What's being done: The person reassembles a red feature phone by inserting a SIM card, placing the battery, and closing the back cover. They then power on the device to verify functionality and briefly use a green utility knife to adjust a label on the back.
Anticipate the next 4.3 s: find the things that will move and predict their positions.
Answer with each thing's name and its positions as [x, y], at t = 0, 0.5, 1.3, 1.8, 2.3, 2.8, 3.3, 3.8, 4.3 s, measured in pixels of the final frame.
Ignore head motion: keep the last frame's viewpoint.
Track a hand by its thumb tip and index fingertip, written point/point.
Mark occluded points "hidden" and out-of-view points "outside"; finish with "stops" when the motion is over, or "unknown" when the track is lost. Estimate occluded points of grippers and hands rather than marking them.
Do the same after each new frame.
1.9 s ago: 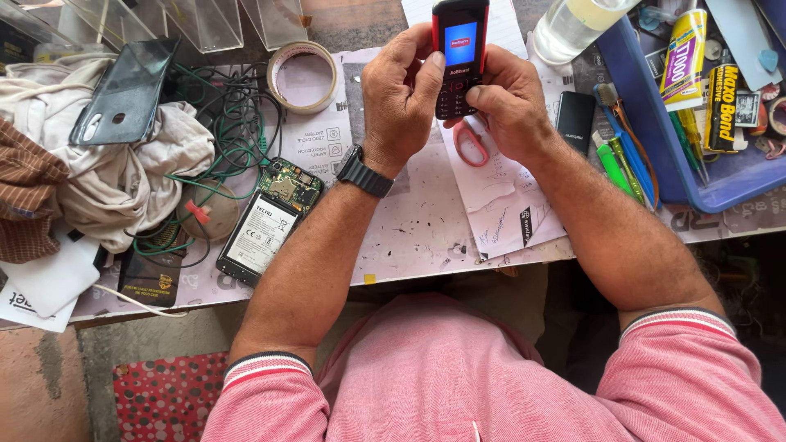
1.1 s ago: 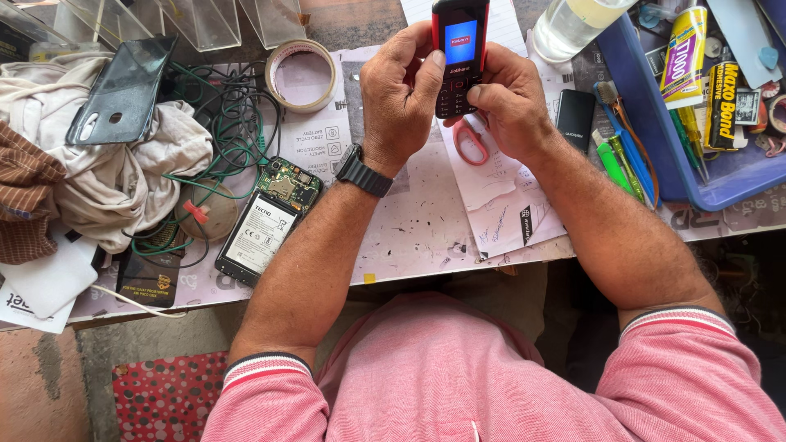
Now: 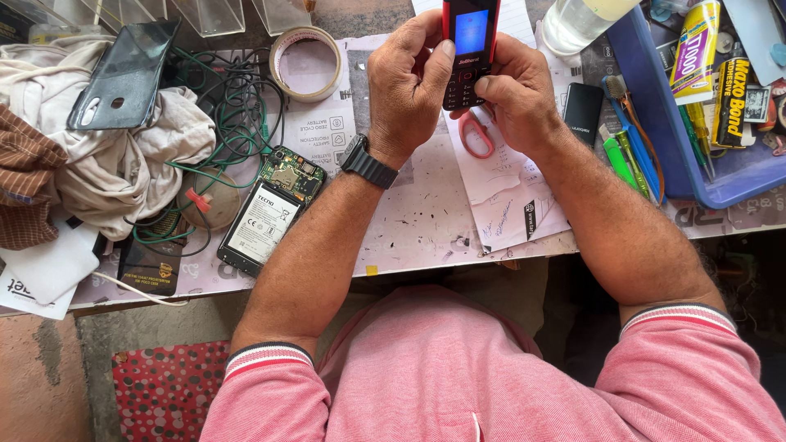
left hand: [445, 44]/[448, 13] [446, 43]/[447, 11] [448, 45]/[452, 13] [450, 50]/[453, 21] [449, 52]/[453, 26] [447, 52]/[452, 21] [447, 51]/[453, 20] [451, 61]/[454, 23] [458, 71]/[461, 21]

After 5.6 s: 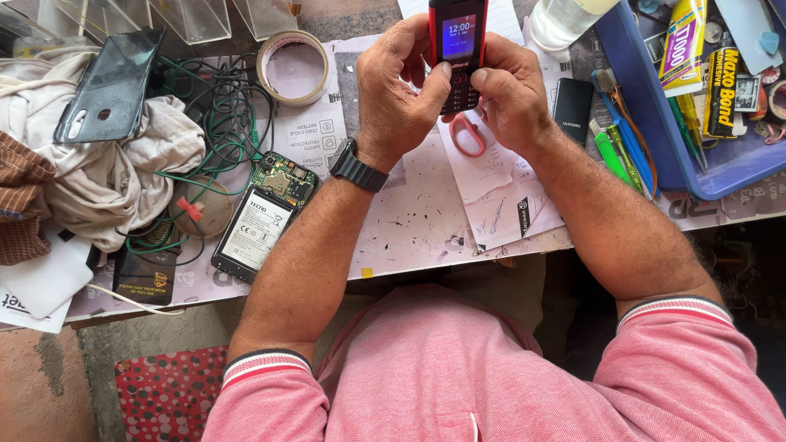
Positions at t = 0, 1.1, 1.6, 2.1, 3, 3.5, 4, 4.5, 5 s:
red and black feature phone: [457, 54] [454, 37] [454, 35] [456, 35] [457, 36] [458, 41] stops
left hand: [441, 66]/[441, 15] [440, 37]/[442, 12] [431, 36]/[442, 17] [431, 33]/[444, 18] [433, 34]/[446, 14] [437, 37]/[453, 21] stops
right hand: [480, 77]/[450, 51] [475, 52]/[455, 39] [480, 54]/[463, 31] [483, 50]/[466, 30] [482, 51]/[467, 30] [484, 58]/[466, 37] stops

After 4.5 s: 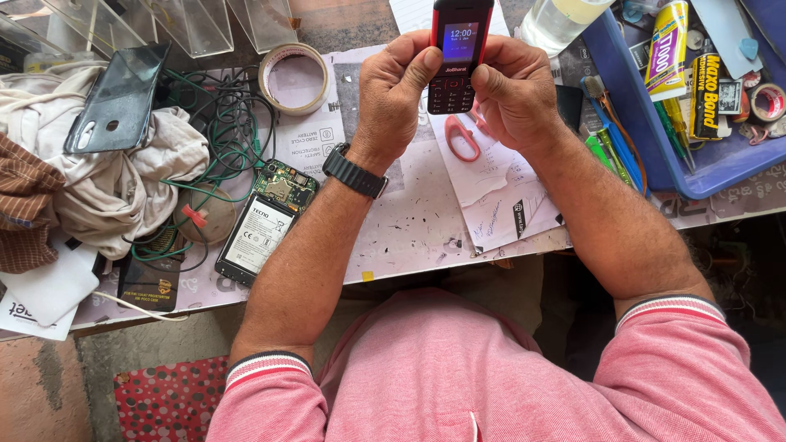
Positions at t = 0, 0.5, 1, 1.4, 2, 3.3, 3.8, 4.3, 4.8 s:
right hand: [482, 72]/[465, 53] [482, 72]/[467, 52] [483, 74]/[468, 54] [483, 75]/[469, 56] [462, 86]/[455, 56] [482, 83]/[460, 61] [483, 62]/[462, 48] [497, 54]/[480, 37] [487, 62]/[478, 39]

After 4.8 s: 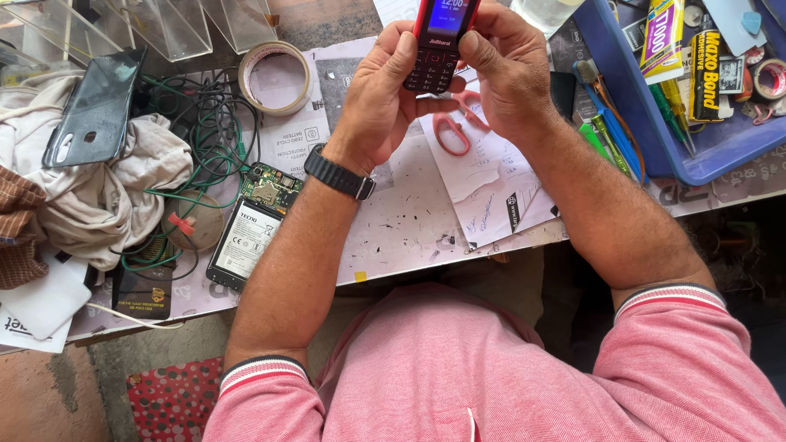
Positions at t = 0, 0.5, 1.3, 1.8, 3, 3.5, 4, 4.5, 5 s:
red and black feature phone: [440, 34] [451, 46] [447, 57] [447, 61] [447, 64] [445, 66] [447, 64] [423, 81] [306, 116]
left hand: [402, 39]/[434, 34] [410, 45]/[447, 48] [408, 56]/[443, 55] [408, 56]/[445, 59] [407, 59]/[444, 60] [411, 63]/[444, 55] [411, 62]/[442, 57] [402, 80]/[430, 63] [322, 137]/[304, 109]
right hand: [468, 43]/[457, 18] [502, 18]/outside [500, 17]/[467, 13] [501, 23]/[468, 17] [496, 30]/[472, 14] [492, 24]/[462, 17] [492, 24]/[466, 23] [478, 46]/[460, 49] [450, 145]/[461, 121]

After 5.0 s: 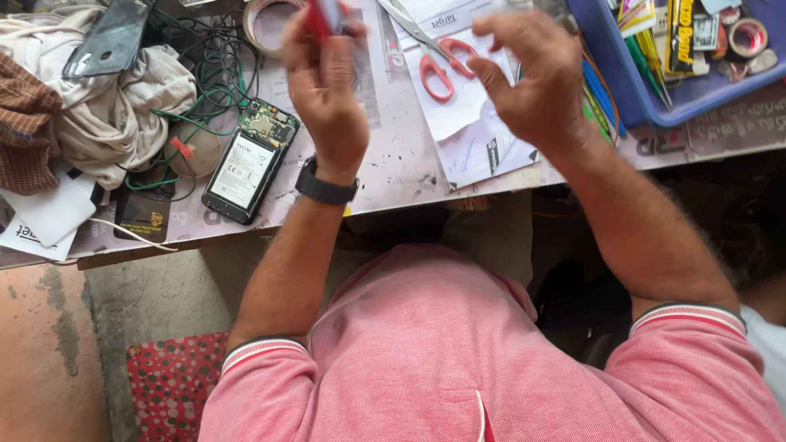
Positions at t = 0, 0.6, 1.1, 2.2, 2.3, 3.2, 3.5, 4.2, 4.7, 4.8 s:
red and black feature phone: [324, 17] [406, 133] [408, 137] [403, 125] [401, 127] [431, 111] [427, 103] [432, 109] stops
small phone battery: hidden hidden hidden [407, 147] [406, 147] [427, 130] [421, 122] [426, 129] stops
yellow-green screwdriver: [598, 113] [598, 113] [598, 113] [598, 113] [598, 113] [590, 89] [492, 87] [483, 70] [467, 81] [467, 79]
left hand: [339, 41]/[322, 11] [362, 133]/[407, 117] [428, 154]/[419, 119] [386, 101]/[425, 104] [397, 120]/[414, 102] [415, 87]/[448, 91] [409, 79]/[445, 79] [421, 83]/[449, 96] [429, 89]/[451, 96] [429, 88]/[451, 97]
right hand: [467, 60]/[481, 32] [436, 156]/[447, 136] [463, 233]/[474, 209] [448, 185]/[450, 152] [521, 160]/[538, 127] [581, 108]/[588, 101] [473, 93]/[483, 81] [467, 71]/[475, 68] [469, 61]/[458, 80] [470, 61]/[459, 82]

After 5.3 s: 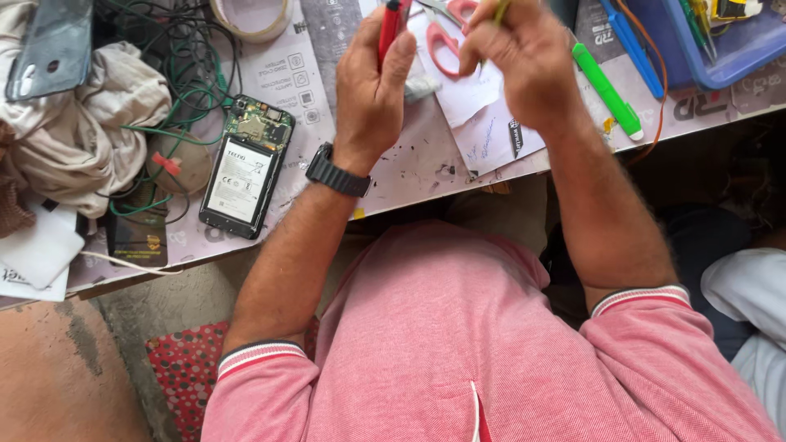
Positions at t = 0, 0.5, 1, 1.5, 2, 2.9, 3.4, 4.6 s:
red and black feature phone: [393, 27] [377, 45] [386, 40] [379, 32] [365, 33] [386, 48] stops
yellow-green screwdriver: [501, 12] [474, 30] [449, 13] [446, 13] [536, 3] [478, 91] stops
green utility knife: [607, 88] [607, 88] [607, 88] [607, 88] [607, 88] [571, 80] [499, 59] [457, 72]
left hand: [408, 40]/[400, 11] [322, 8]/[394, 11] [332, 3]/[402, 8] [342, 1]/[398, 7] [340, 11]/[376, 3] [360, 37]/[389, 9] [364, 35]/[392, 9] [368, 40]/[393, 21]
right hand: [480, 26]/[476, 31] [459, 65]/[458, 35] [441, 22]/[450, 3] [443, 12]/[452, 4] [530, 13]/outside [568, 63]/[578, 46] [447, 44]/[444, 42] [427, 66]/[435, 52]

